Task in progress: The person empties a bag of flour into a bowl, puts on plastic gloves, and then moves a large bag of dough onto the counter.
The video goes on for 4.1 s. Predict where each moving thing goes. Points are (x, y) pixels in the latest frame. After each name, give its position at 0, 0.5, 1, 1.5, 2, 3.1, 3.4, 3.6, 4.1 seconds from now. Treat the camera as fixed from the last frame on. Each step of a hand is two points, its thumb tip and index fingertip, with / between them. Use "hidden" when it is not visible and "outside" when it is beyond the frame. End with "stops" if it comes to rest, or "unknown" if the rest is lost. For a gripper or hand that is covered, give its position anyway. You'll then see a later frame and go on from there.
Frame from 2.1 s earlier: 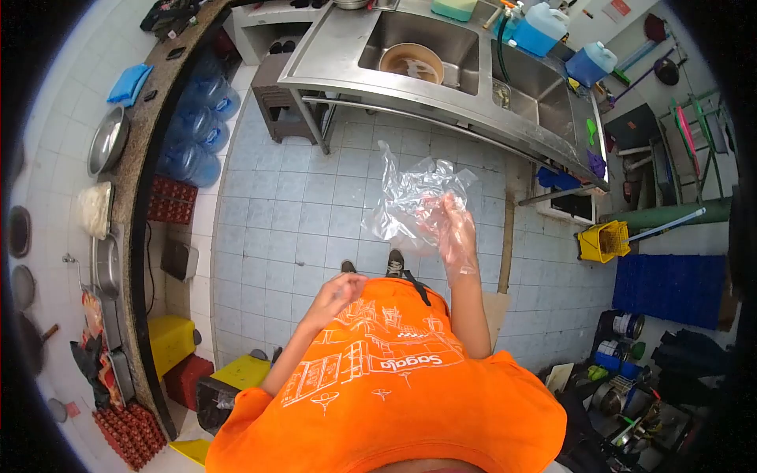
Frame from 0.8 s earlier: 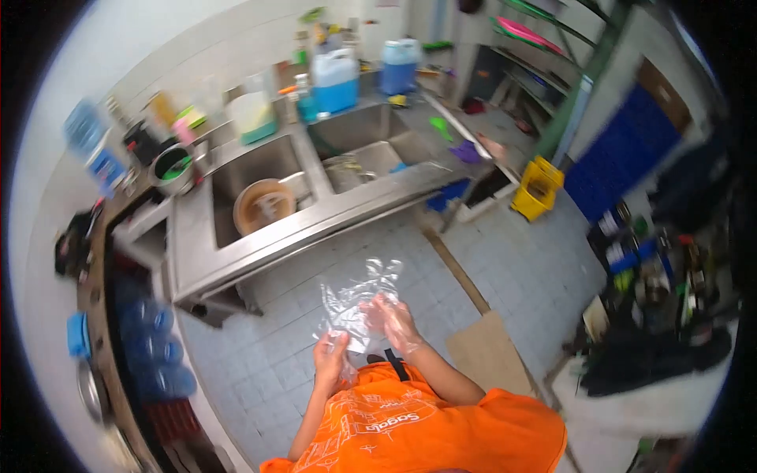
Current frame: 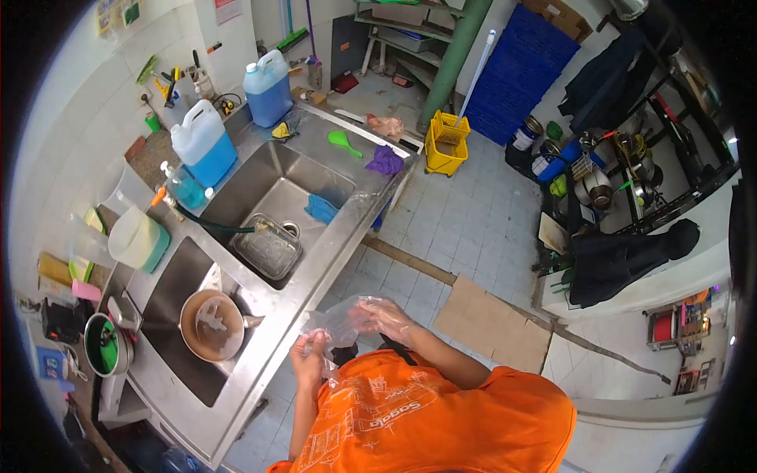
clear plastic gloves: (339, 322) (330, 286) (307, 284) (329, 242) (361, 231) (378, 230) (375, 240) (378, 229) (378, 233)
left hand: (320, 330)/(324, 335) (310, 289)/(312, 290) (299, 282)/(302, 287) (296, 232)/(299, 240) (355, 227)/(358, 225) (395, 233)/(387, 230) (382, 219)/(376, 220) (389, 235)/(383, 234) (398, 229)/(391, 230)
right hand: (362, 299)/(356, 302) (358, 271)/(371, 260) (308, 288)/(300, 268) (377, 237)/(370, 237) (373, 236)/(347, 228) (367, 207)/(365, 206) (361, 228)/(354, 223) (375, 223)/(363, 216) (381, 229)/(372, 229)

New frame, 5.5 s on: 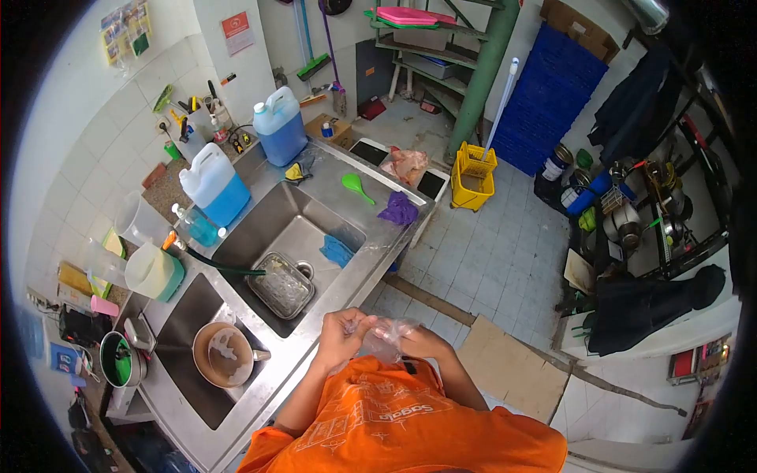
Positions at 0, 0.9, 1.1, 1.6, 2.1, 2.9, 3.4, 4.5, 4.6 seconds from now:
clear plastic gloves: (381, 337) (369, 338) (375, 332) (373, 327) (373, 305) (369, 320) (372, 318) (361, 329) (360, 329)
left hand: (375, 315)/(371, 324) (356, 312)/(355, 315) (349, 296)/(346, 300) (337, 322)/(346, 301) (365, 335)/(357, 331) (357, 312)/(352, 310) (349, 307)/(342, 308) (351, 332)/(354, 327) (352, 331)/(355, 327)
right hand: (381, 329)/(374, 322) (389, 333)/(374, 324) (404, 329)/(382, 318) (401, 309)/(369, 298) (401, 299)/(370, 287) (399, 322)/(367, 314) (424, 304)/(383, 297) (401, 316)/(368, 315) (402, 316)/(368, 316)

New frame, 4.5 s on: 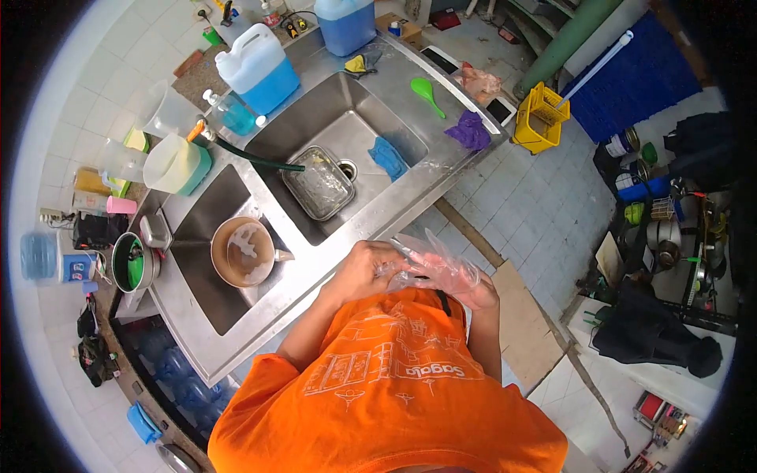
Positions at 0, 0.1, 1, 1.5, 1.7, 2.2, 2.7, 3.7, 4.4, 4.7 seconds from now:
clear plastic gloves: (414, 267) (413, 267) (410, 265) (411, 267) (411, 268) (419, 262) (411, 259) (305, 354) (266, 444) outside
left hand: (401, 267)/(406, 262) (402, 267)/(407, 262) (406, 270)/(400, 263) (401, 269)/(401, 266) (400, 275)/(402, 270) (394, 271)/(396, 264) (387, 260)/(385, 262) (275, 360)/(281, 365) (261, 464)/(270, 463) outside
right hand: (465, 266)/(426, 254) (466, 266)/(425, 255) (468, 260)/(431, 249) (467, 262)/(428, 251) (468, 265)/(431, 254) (483, 259)/(448, 243) (468, 240)/(434, 223) (350, 338)/(326, 326) (259, 421)/(242, 396) outside/(230, 470)

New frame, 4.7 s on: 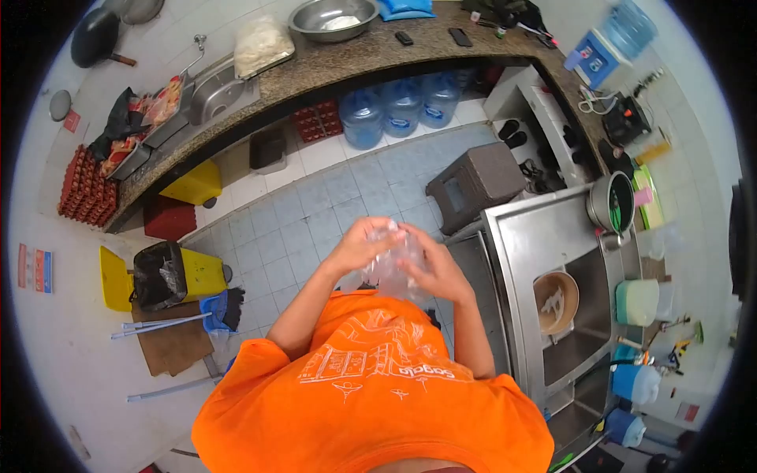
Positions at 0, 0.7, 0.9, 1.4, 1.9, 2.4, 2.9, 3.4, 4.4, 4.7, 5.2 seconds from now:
clear plastic gloves: (390, 260) (400, 66) (413, 49) (409, 21) (409, 11) (377, 20) (368, 32) hidden hidden hidden hidden
left hand: (406, 239)/(402, 244) (382, 48)/(392, 53) (413, 51)/(403, 40) (406, 21)/(405, 13) (413, 12)/(407, 2) (373, 15)/(368, 11) (373, 10)/(368, 8) (375, 16)/(368, 13) (323, 7)/(312, 5) (309, 1)/(309, 2) outside/(310, 0)
right hand: (401, 264)/(414, 212) (396, 68)/(394, 63) (412, 48)/(409, 45) (421, 16)/(409, 22) (413, 13)/(412, 13) (378, 19)/(381, 19) (364, 23)/(360, 26) (377, 13)/(376, 15) (342, 8)/(335, 7) (342, 4)/(339, 1) (345, 3)/(344, 2)

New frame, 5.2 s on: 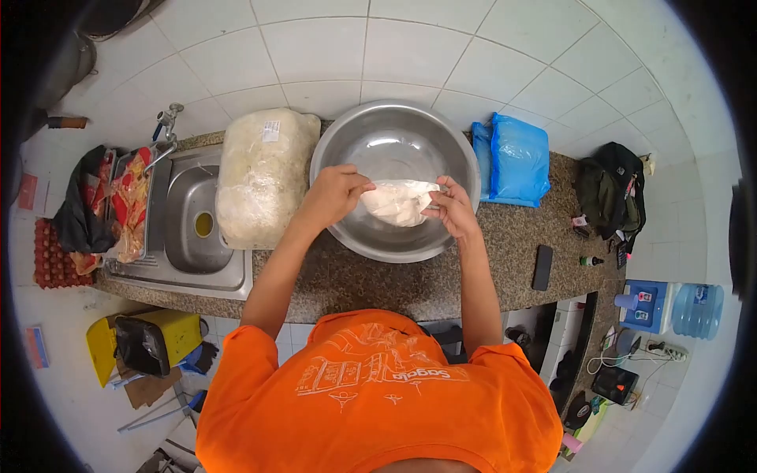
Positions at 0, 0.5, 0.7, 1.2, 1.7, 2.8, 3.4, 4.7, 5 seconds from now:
small white bag of flour: (397, 201) (382, 211) (383, 216) (381, 210) (376, 211) (377, 213) (374, 210) (391, 211) (394, 213)
left hand: (372, 183)/(368, 180) (373, 184)/(370, 181) (372, 197)/(371, 194) (373, 185)/(370, 183) (367, 187)/(365, 188) (367, 186)/(364, 185) (370, 177)/(368, 179) (401, 186)/(404, 178) (401, 184)/(402, 181)
right hand: (432, 187)/(433, 176) (394, 189)/(389, 185) (396, 191)/(390, 190) (392, 195)/(392, 194) (383, 193)/(383, 191) (377, 184)/(378, 184) (374, 187)/(377, 178) (404, 193)/(404, 191) (407, 197)/(411, 197)

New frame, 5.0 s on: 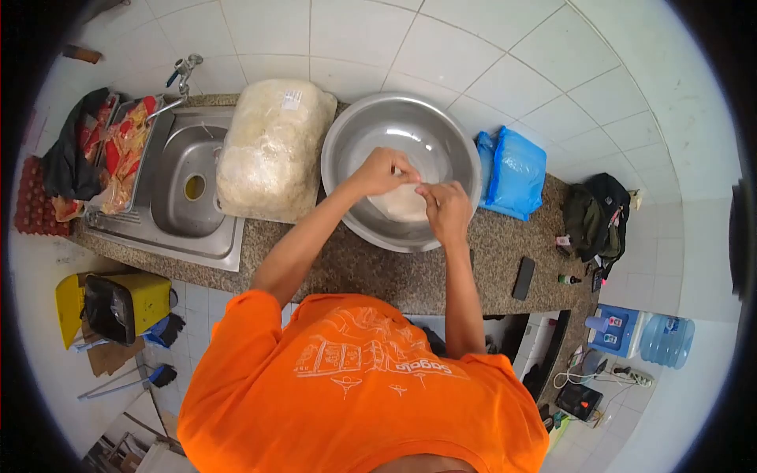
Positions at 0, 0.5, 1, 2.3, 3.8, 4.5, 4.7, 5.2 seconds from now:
left hand: (417, 173)/(417, 171) (414, 165)/(410, 163) (394, 127)/(394, 132) (384, 166)/(376, 177) (390, 172)/(387, 173) (434, 205)/(427, 205) (428, 185)/(424, 189) (415, 182)/(423, 176)
right hand: (422, 186)/(424, 186) (418, 182)/(415, 176) (410, 191)/(411, 186) (410, 198)/(410, 193) (421, 177)/(422, 178) (428, 187)/(426, 181) (432, 199)/(437, 173) (431, 209)/(447, 189)

